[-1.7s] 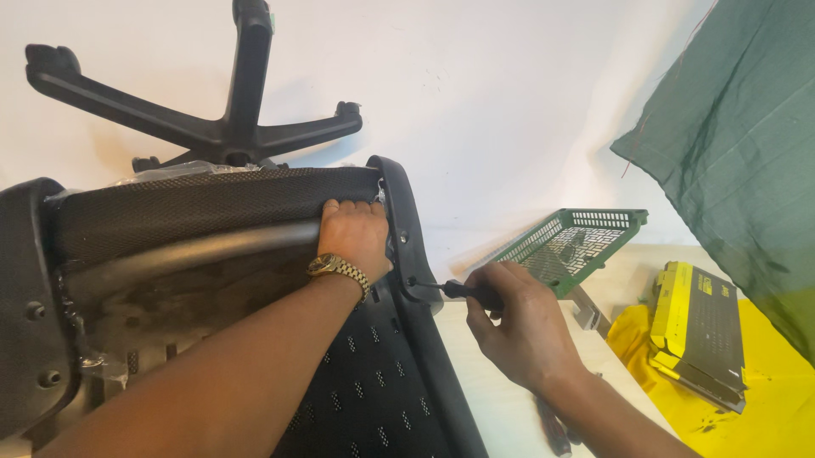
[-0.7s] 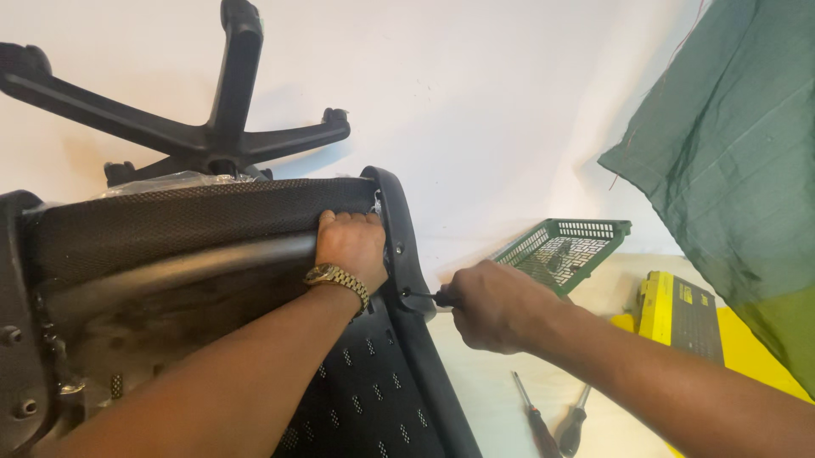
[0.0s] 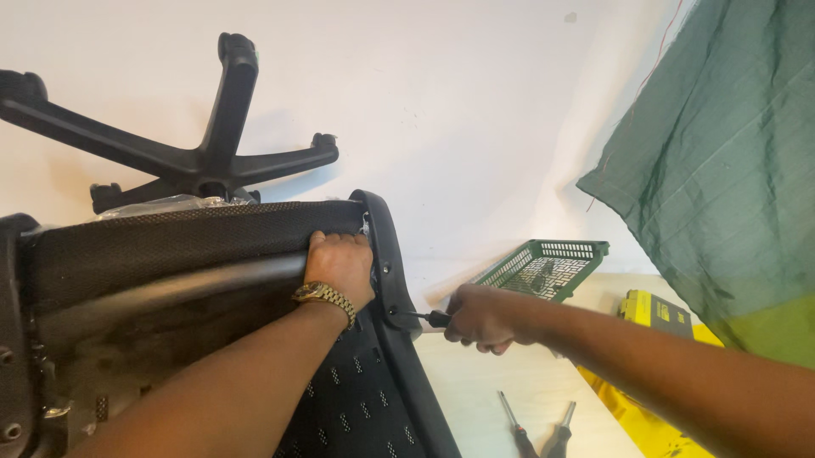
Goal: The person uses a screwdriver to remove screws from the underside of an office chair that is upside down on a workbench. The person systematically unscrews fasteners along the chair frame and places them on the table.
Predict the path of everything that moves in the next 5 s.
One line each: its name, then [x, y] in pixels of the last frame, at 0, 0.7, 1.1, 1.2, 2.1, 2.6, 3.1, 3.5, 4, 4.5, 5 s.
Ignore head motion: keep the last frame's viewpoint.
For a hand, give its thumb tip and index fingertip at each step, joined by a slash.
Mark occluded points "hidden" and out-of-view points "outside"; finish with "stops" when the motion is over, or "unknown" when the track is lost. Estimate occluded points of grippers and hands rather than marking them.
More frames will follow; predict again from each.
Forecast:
black-handled screwdriver: [446, 321] [459, 329] [455, 329] [455, 330] [449, 337] [444, 332] [453, 338] [450, 320] [475, 349] [453, 328] [441, 293]
left hand: [366, 282]/[357, 254] [365, 274]/[363, 257] [363, 274]/[362, 259] [363, 274]/[361, 258] [367, 278]/[367, 268] [362, 275]/[359, 260] [355, 276]/[345, 253] [360, 272]/[350, 258] [361, 290]/[331, 271] [367, 290]/[343, 274] [366, 291]/[348, 273]
right hand: [454, 333]/[452, 328] [436, 329]/[458, 344] [430, 328]/[453, 346] [428, 327]/[452, 345] [429, 329]/[454, 350] [432, 338]/[457, 353] [464, 332]/[459, 357] [464, 330]/[446, 327] [485, 358]/[472, 368] [464, 345]/[456, 337] [449, 306]/[461, 288]

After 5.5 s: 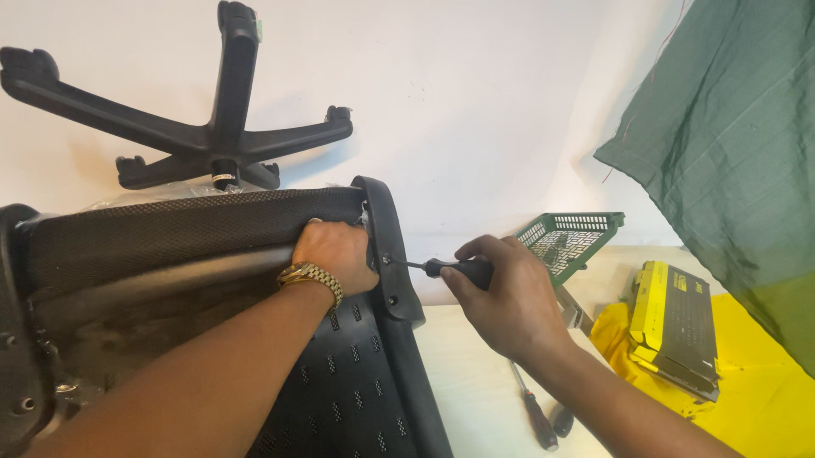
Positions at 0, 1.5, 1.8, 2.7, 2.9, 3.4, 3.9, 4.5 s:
black-handled screwdriver: [444, 268] [434, 249] [433, 252] [435, 251] [435, 252] [430, 249] [427, 251] [441, 262]
right hand: [449, 275]/[464, 257] [448, 237]/[451, 216] [441, 255]/[436, 227] [449, 241]/[443, 224] [451, 250]/[452, 232] [441, 249]/[447, 223] [441, 259]/[433, 228] [450, 256]/[461, 248]

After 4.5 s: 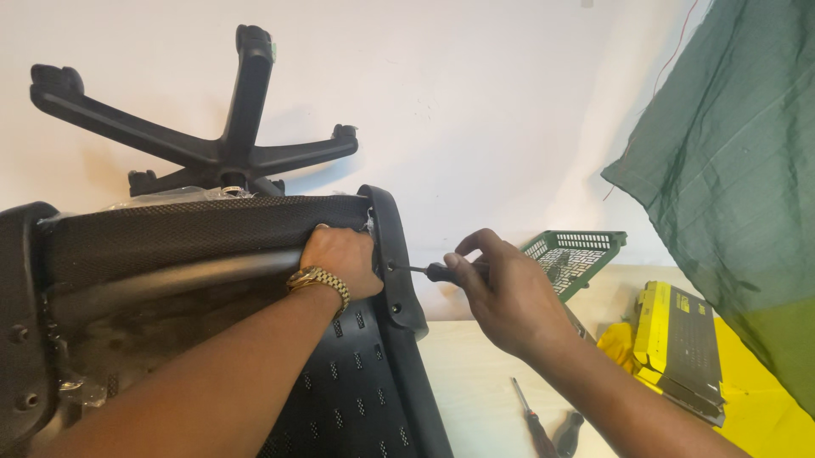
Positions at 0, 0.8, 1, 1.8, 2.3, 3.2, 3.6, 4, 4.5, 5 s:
black-handled screwdriver: [444, 272] [460, 315] [458, 314] [447, 324] [447, 324] [443, 313] [442, 320] [455, 328] [451, 331] [447, 325]
right hand: [454, 266]/[464, 259] [481, 305]/[486, 304] [475, 304]/[481, 304] [447, 329]/[450, 313] [449, 334]/[438, 319] [447, 318]/[444, 321] [446, 333]/[435, 320] [459, 325]/[449, 324] [457, 342]/[453, 342] [447, 328]/[446, 338]

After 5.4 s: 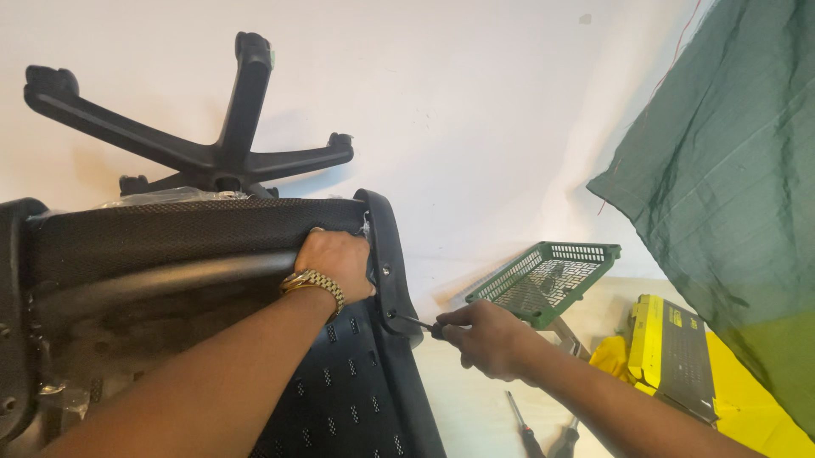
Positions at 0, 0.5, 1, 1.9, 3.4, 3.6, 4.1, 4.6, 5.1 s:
black-handled screwdriver: [443, 331] [434, 326] [428, 334] [437, 359] [423, 352] [429, 356] [433, 347] [447, 333] [450, 369]
left hand: [371, 292]/[354, 267] [362, 283]/[356, 273] [360, 283]/[360, 278] [363, 287]/[361, 280] [365, 287]/[365, 281] [362, 290]/[360, 283] [360, 285]/[357, 273] [360, 276]/[348, 262] [356, 254]/[354, 236]
right hand: [444, 331]/[436, 328] [433, 327]/[429, 330] [436, 342]/[435, 331] [428, 341]/[419, 371] [423, 345]/[416, 366] [427, 350]/[423, 380] [431, 344]/[453, 377] [448, 338]/[445, 355] [452, 376]/[447, 390]

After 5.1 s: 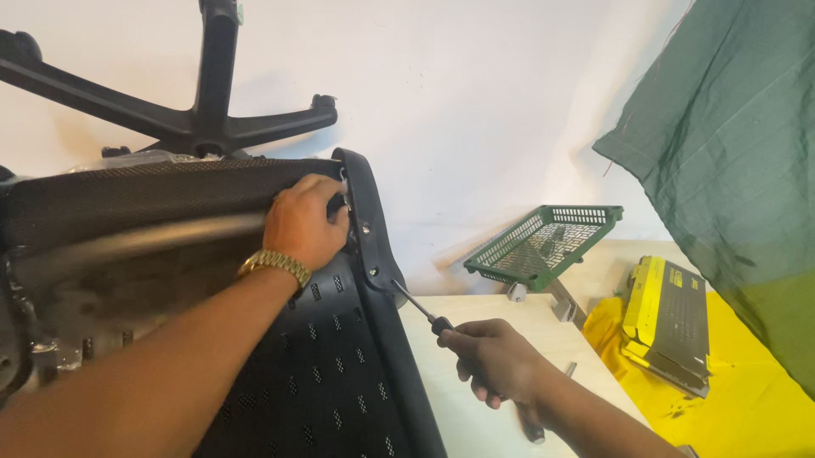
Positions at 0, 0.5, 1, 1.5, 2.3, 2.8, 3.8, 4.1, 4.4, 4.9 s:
black-handled screwdriver: [444, 329] [454, 339] [441, 308] [437, 296] [427, 285] [432, 288] [426, 284] [423, 277] [430, 268] [427, 276]
left hand: [349, 217]/[347, 200] [366, 296]/[337, 271] [375, 328]/[351, 312] [261, 357]/[212, 338] [322, 242]/[310, 208] [334, 234]/[328, 211] [350, 240]/[330, 221] [350, 237]/[332, 219] [348, 238]/[332, 222] [337, 238]/[332, 227]
right hand: [446, 336]/[442, 351] [457, 349]/[447, 361] [453, 317]/[445, 308] [449, 308]/[437, 295] [431, 294]/[438, 297] [436, 286]/[447, 306] [424, 289]/[442, 299] [421, 274]/[442, 282] [425, 266]/[441, 283] [423, 279]/[446, 289]

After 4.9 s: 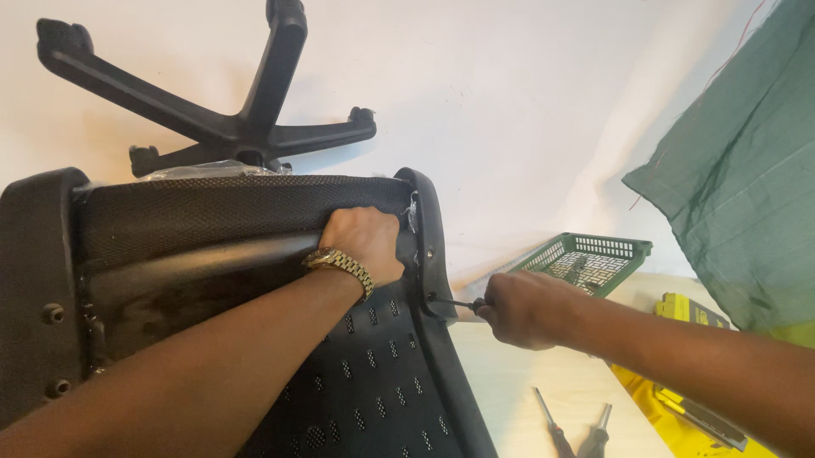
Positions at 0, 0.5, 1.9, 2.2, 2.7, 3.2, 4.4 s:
black-handled screwdriver: [483, 307] [478, 304] [484, 302] [489, 290] [478, 280] [478, 291] [486, 311]
right hand: [480, 311]/[501, 321] [492, 315]/[496, 322] [483, 311]/[504, 313] [490, 289]/[499, 299] [477, 289]/[496, 291] [481, 306]/[481, 299] [482, 310]/[492, 324]

